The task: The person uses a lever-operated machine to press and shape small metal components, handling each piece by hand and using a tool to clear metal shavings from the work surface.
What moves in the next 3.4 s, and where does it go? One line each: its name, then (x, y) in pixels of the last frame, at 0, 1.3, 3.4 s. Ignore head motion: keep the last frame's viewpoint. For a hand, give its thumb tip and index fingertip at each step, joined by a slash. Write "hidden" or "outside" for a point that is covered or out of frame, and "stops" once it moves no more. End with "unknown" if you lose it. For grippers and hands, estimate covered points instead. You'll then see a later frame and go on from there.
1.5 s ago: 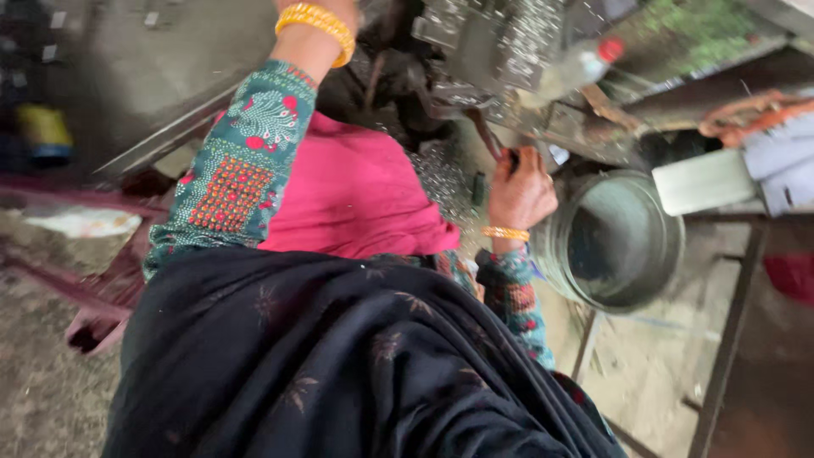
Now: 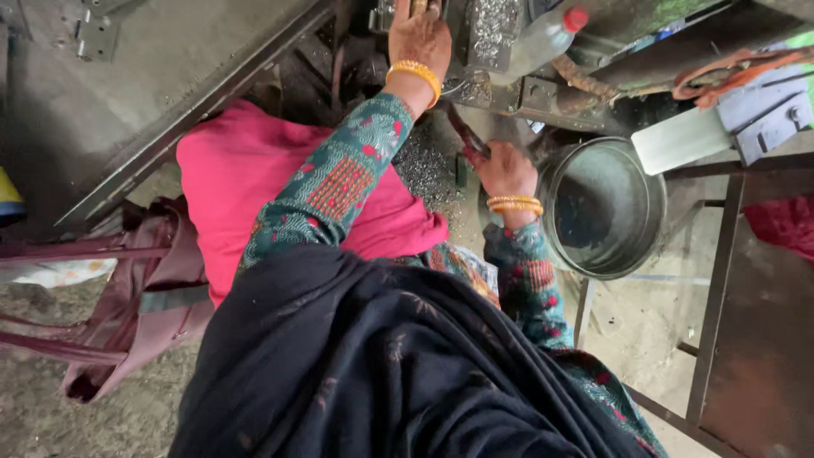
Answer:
dark metal lever handle: (467, 132) (468, 157) (479, 133)
left hand: (439, 39)/(432, 29) (437, 31)/(437, 6) (481, 24)/(482, 18)
right hand: (470, 162)/(493, 168) (467, 168)/(485, 171) (472, 145)/(501, 138)

